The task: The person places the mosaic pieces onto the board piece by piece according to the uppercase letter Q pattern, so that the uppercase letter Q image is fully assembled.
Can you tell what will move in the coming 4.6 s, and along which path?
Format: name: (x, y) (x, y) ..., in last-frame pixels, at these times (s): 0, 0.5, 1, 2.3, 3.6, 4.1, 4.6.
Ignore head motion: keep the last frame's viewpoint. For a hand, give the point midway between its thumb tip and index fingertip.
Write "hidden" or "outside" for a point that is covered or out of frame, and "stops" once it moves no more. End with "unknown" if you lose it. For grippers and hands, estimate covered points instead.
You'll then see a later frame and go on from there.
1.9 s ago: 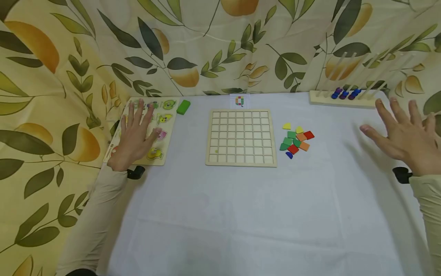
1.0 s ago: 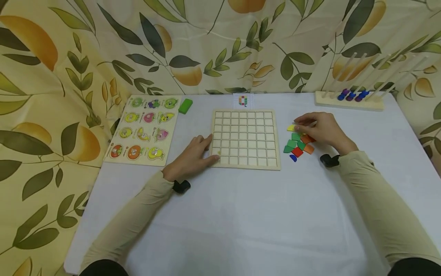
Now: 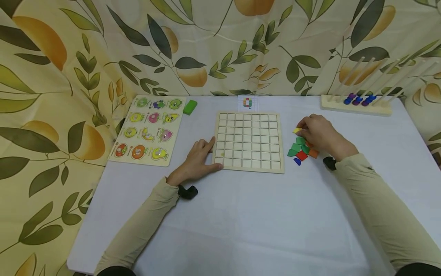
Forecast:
yellow quarter-circle mosaic piece: (297, 130) (293, 119) (266, 115) (239, 123) stops
right hand: (306, 131) (301, 120) (275, 116) (248, 123) (309, 147) (311, 155) (310, 157)

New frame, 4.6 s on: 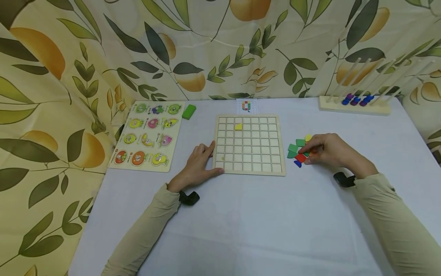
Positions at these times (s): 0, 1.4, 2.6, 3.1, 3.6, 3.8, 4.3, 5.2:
red square mosaic piece: (301, 158) (271, 124) (248, 126) stops
right hand: (310, 158) (280, 124) (257, 126) (256, 127) (257, 127) (257, 126) (276, 122) (315, 134)

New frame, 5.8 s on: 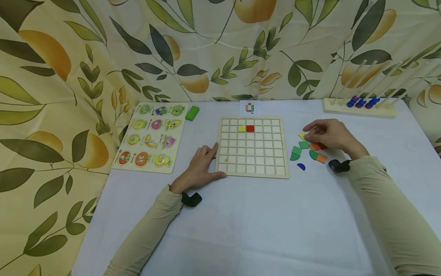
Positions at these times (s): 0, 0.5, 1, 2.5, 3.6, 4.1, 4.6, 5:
yellow quarter-circle mosaic piece: (302, 135) (299, 133) (301, 128) (263, 124) (258, 128) stops
right hand: (313, 134) (307, 133) (309, 129) (271, 125) (267, 129) (268, 129) (282, 130) (301, 138)

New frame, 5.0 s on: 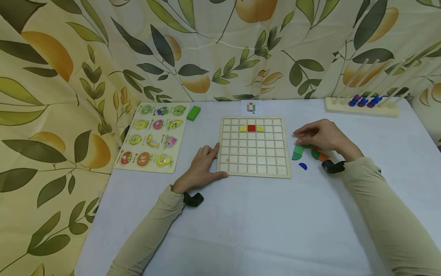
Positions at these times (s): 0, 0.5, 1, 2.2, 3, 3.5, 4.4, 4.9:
green square mosaic piece: (305, 146) (306, 145) (304, 138) (273, 135) (262, 135) stops
right hand: (302, 138) (313, 144) (311, 136) (282, 134) (270, 134) (270, 135) (270, 136) (288, 132)

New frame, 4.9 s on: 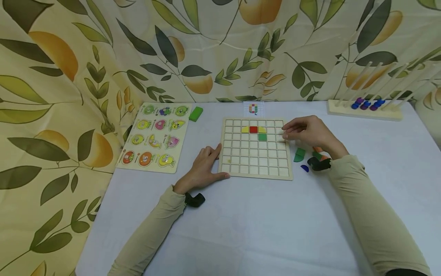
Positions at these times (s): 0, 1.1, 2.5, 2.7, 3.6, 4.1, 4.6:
green square mosaic piece: (300, 152) (301, 152) (294, 141) (288, 139) (266, 144) stops
right hand: (290, 134) (306, 152) (301, 138) (296, 139) (276, 144) stops

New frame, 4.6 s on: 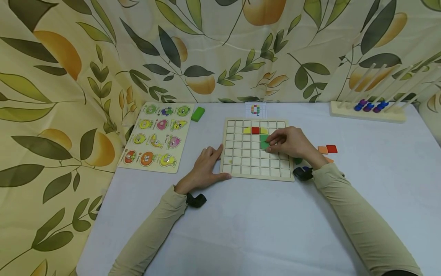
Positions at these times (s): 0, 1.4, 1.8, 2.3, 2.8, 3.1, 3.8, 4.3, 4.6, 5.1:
orange square mosaic piece: (322, 150) (322, 150) (324, 152) (324, 153) (323, 153) (320, 147) (296, 136) (276, 132) (265, 131) (253, 133)
right hand: (275, 146) (325, 144) (331, 152) (331, 149) (330, 151) (327, 148) (304, 134) (284, 132) (274, 131) (262, 134)

